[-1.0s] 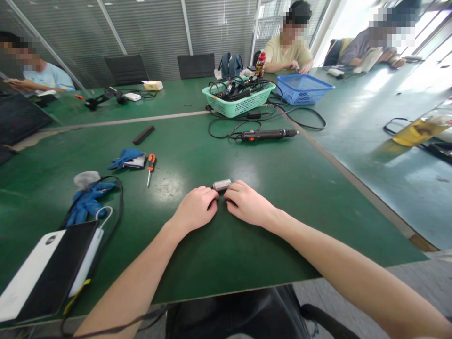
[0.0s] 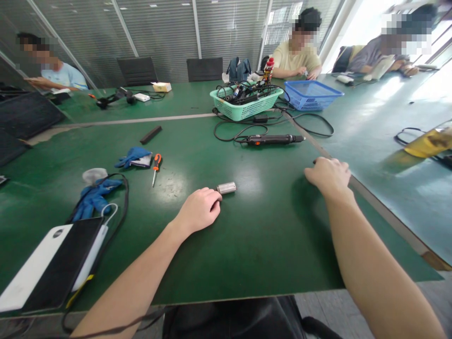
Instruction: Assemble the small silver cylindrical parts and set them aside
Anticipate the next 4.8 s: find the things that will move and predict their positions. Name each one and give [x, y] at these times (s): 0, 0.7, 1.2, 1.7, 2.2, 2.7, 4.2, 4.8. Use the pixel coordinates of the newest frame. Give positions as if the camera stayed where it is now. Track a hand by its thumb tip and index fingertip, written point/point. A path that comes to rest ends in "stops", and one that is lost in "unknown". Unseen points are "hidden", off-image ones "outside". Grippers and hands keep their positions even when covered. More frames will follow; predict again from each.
long silver cylindrical motor: [227, 188] [226, 193] [227, 198] stops
right hand: [306, 167]/[308, 164] [228, 199]/[222, 193] [225, 203]/[220, 196] stops

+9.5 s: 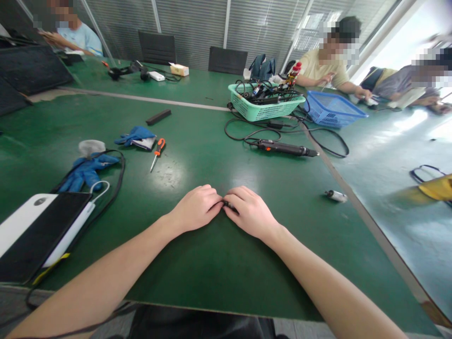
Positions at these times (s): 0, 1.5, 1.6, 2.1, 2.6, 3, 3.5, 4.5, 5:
long silver cylindrical motor: [230, 205] [231, 204] [231, 204] [236, 202] [303, 177] [303, 177] [303, 177] [314, 181] [255, 185]
left hand: [222, 203]/[216, 209] [223, 206]/[220, 208] [223, 206]/[220, 208] [222, 206]/[222, 208] [221, 207]/[221, 209] [221, 207]/[221, 209] [221, 207]/[221, 209] [222, 207]/[222, 209] [218, 200]/[220, 200]
right hand: [226, 206]/[224, 205] [228, 205]/[225, 206] [227, 205]/[224, 206] [234, 200]/[231, 201] [298, 179]/[297, 177] [298, 179]/[298, 178] [296, 180]/[298, 179] [302, 175]/[318, 180] [250, 190]/[259, 180]

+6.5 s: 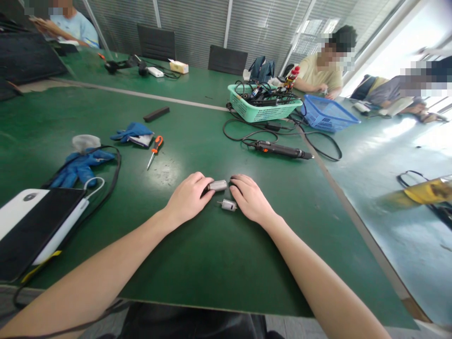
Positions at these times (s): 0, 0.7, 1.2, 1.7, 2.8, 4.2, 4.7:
short silver cylindrical motor: [229, 205] [229, 205] [229, 205] [224, 221] [230, 205] stops
left hand: [212, 191]/[214, 184] [215, 197]/[219, 190] [218, 207]/[223, 203] [218, 205]/[219, 201] stops
right hand: [232, 187]/[227, 182] [231, 201]/[223, 201] [236, 201]/[225, 200] [227, 210]/[224, 210] [225, 207]/[225, 202] stops

